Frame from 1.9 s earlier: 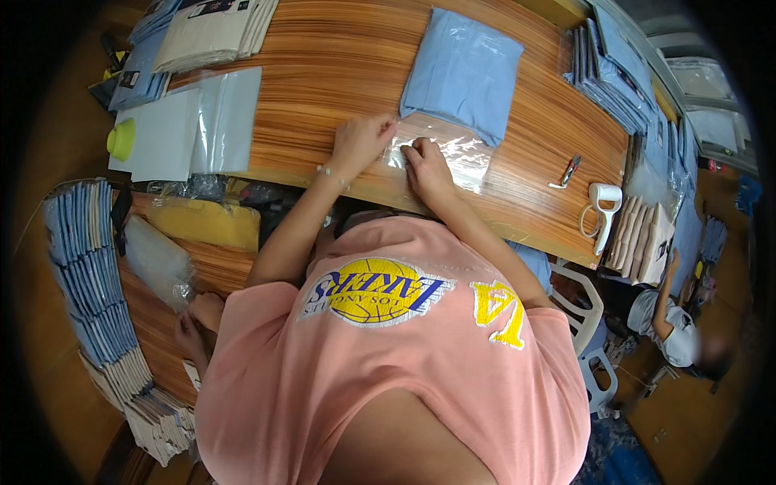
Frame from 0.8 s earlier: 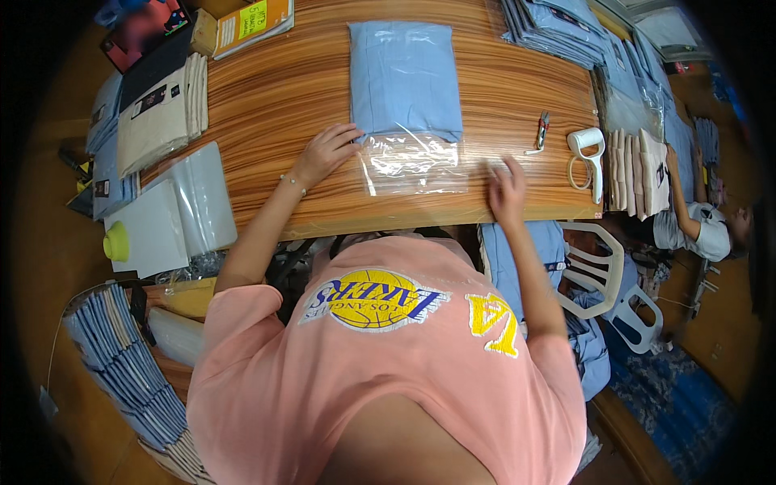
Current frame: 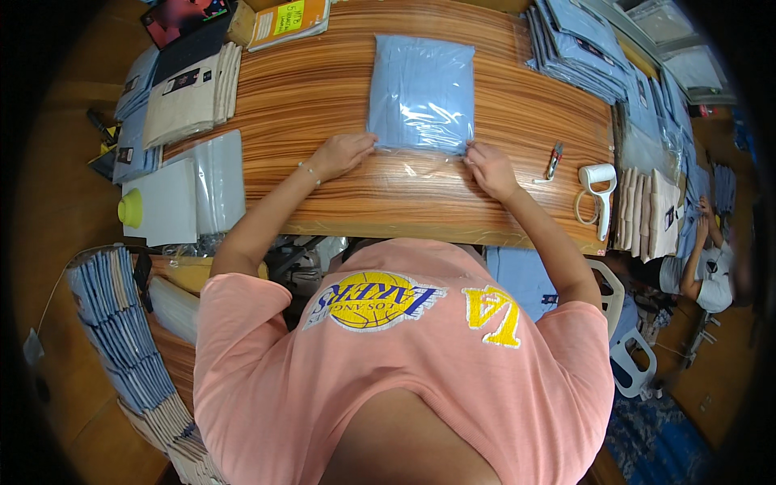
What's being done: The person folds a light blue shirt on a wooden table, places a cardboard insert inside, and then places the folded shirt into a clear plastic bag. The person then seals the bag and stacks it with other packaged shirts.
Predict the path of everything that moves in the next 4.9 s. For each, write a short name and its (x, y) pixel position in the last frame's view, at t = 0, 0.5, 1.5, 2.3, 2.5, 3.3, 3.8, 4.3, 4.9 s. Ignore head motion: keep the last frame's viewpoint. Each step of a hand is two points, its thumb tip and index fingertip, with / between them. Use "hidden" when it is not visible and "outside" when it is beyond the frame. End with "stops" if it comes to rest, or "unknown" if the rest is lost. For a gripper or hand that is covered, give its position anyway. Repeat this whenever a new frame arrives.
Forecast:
folded light blue shirt in clear plastic bag: (422, 95) (421, 91) (425, 88) (424, 86) (425, 84) (423, 82) (422, 81) (425, 45) (421, 106)
left hand: (371, 149)/(372, 145) (366, 108)/(367, 110) (375, 95)/(370, 102) (377, 84)/(369, 88) (373, 82)/(372, 87) (379, 88)/(380, 85) (370, 102)/(367, 82) (379, 69)/(377, 47) (413, 63)/(406, 50)
right hand: (466, 161)/(470, 156) (474, 114)/(470, 120) (476, 110)/(475, 113) (470, 99)/(473, 105) (476, 93)/(474, 100) (470, 95)/(471, 95) (469, 116)/(480, 97) (474, 75)/(472, 62) (421, 62)/(428, 47)

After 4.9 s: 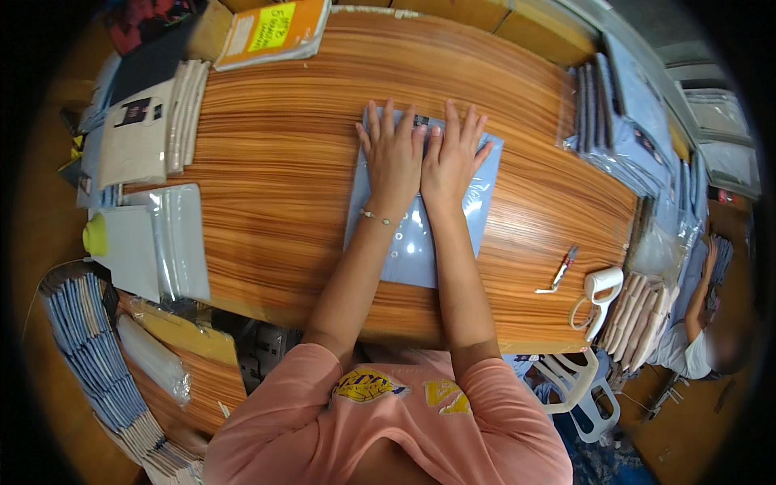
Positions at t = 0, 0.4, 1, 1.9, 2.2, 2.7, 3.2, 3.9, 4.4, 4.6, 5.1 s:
folded light blue shirt in clear plastic bag: (423, 198) (420, 188) (414, 195) (414, 181) (449, 243) (707, 119) (643, 94) stops
left hand: (423, 127)/(417, 104) (422, 132)/(417, 111) (404, 128)/(402, 105) (383, 127)/(362, 101) (427, 202)/(430, 164) (581, 317)/(619, 233) (391, 312)/(387, 271) (563, 266)/(583, 232) (521, 366)/(523, 360) (514, 316)/(519, 311) (508, 327)/(511, 321)
right hand: (434, 126)/(447, 105) (427, 131)/(436, 112) (428, 120)/(440, 102) (444, 158)/(466, 132) (477, 268)/(475, 245) (703, 171)/(700, 156) (646, 118)/(634, 105) (450, 404)/(453, 402) (487, 378)/(490, 373) (505, 371)/(508, 369) (476, 390)/(480, 388)

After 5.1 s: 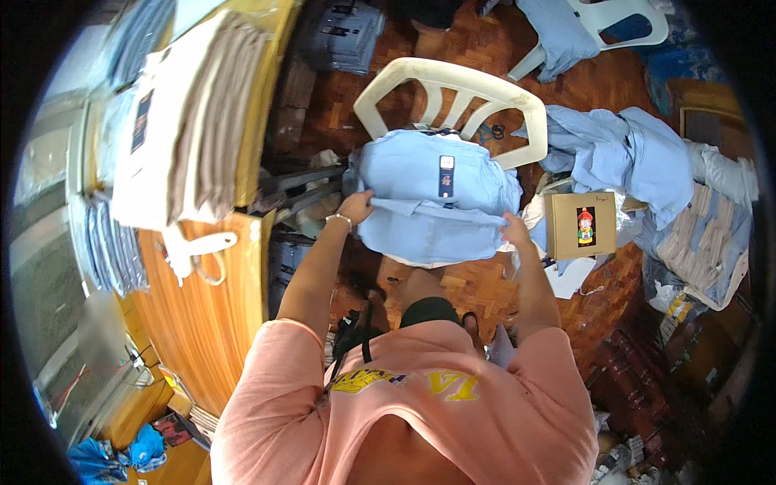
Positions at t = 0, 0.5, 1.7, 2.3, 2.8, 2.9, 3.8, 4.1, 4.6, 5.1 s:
light blue long-sleeved shirt: (433, 221) (572, 161) (130, 458) (193, 352) (235, 349) (233, 349) (254, 333) (253, 327) (246, 323) (246, 316)
left hand: (371, 209)/(370, 198) (338, 231)/(351, 203) (100, 449)/(89, 443) (228, 396)/(221, 397) (258, 411)/(250, 409) (251, 408)/(242, 407) (209, 394)/(212, 389) (206, 389)/(205, 388) (209, 388)/(198, 387) (254, 409)/(241, 408)
right hand: (498, 229)/(500, 220) (614, 310)/(620, 294) unknown

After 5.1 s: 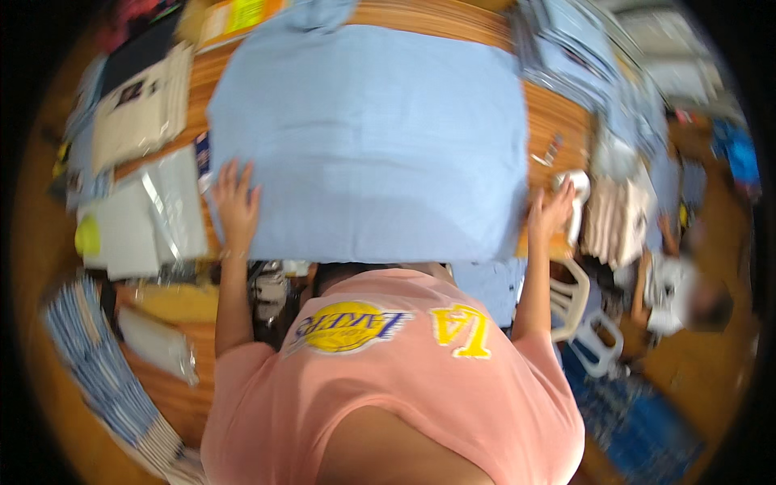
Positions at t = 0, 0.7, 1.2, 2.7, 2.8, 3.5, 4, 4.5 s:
white lint roller: (575, 194) (293, 88) (540, 155) (565, 123) stops
thin roll of masking tape: (561, 221) (561, 221) (561, 221) (555, 218) (545, 210) (464, 184) (458, 182) (448, 181)
left hand: (258, 186)/(251, 161) (253, 118)/(248, 97) (261, 117)/(253, 94) (268, 137)/(247, 117) (318, 132)/(305, 109) (449, 156)/(446, 153) (449, 150)/(445, 152) (440, 177)/(444, 161)
right hand: (541, 191)/(568, 179) (309, 87)/(308, 51) (531, 145)/(529, 124) (558, 218)/(560, 222) (552, 206)/(553, 208) (442, 175)/(453, 176) (443, 184)/(450, 176) (543, 147)/(556, 149)

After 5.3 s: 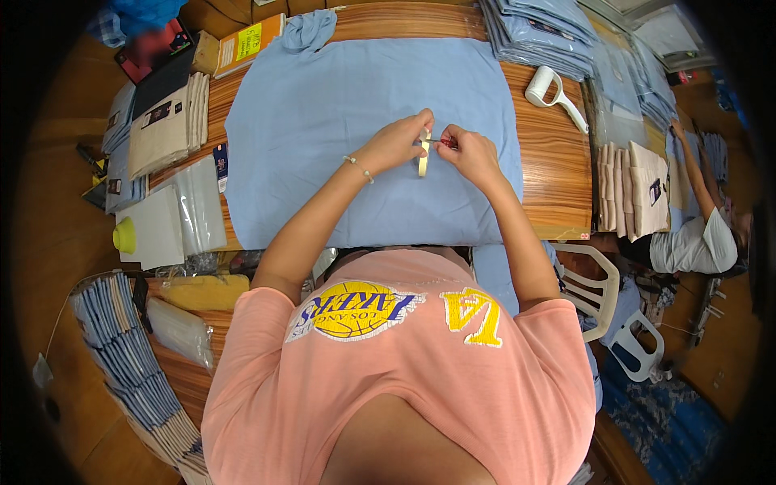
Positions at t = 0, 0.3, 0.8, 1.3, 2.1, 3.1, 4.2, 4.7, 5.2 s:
thin roll of masking tape: (423, 153) (427, 149) (560, 132) stops
small red and metal thread snips: (445, 142) (444, 173) (561, 153) (561, 163) stops
white and tan cardboard insert: (153, 228) (153, 228) (153, 228) (153, 228) (153, 228) (153, 228) (153, 228) (149, 235) (141, 185)
left hand: (424, 154)/(425, 133) (429, 142)/(417, 115) (375, 142)/(363, 129) (286, 150)/(329, 140) (303, 138)/(280, 114) (266, 137)/(239, 123) (194, 214)/(173, 216) (182, 230)/(177, 230) (146, 196)/(148, 189)
right hand: (437, 148)/(450, 145) (424, 165)/(430, 163) (555, 154)/(562, 141) (367, 129)/(368, 129) (294, 130)/(300, 125) (553, 188)/(551, 197) (590, 262)/(578, 263) (620, 214)/(621, 207) (232, 166)/(207, 145)

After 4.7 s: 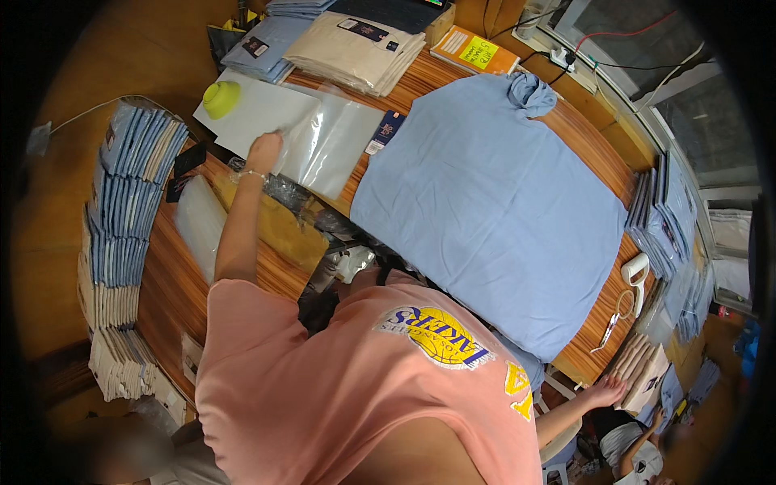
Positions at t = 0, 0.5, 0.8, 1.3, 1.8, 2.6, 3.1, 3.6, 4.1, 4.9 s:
light blue long-sleeved shirt: (491, 204) (491, 204) (491, 204) (491, 204) (491, 204) (491, 204) (491, 204) (491, 204) (497, 217) (512, 205)
white and tan cardboard insert: (257, 118) (374, 91) (470, 163) (451, 168) (447, 170) stops
left hand: (289, 141)/(282, 137) (357, 102)/(363, 96) (404, 137)/(405, 106) (409, 196)/(417, 165) (415, 200)/(419, 177) (412, 201)/(416, 176) (413, 207)/(413, 183) (403, 260)/(412, 269) (357, 228)/(352, 223) (482, 180)/(482, 172)
right hand: (620, 388)/(623, 383) (469, 174)/(475, 139) (522, 206)/(527, 196) (489, 200)/(497, 193) (489, 201)/(504, 185) (484, 207)/(500, 189) (500, 214)/(517, 196) (543, 372)/(544, 365) (562, 355)/(564, 353) (596, 296)/(596, 298)

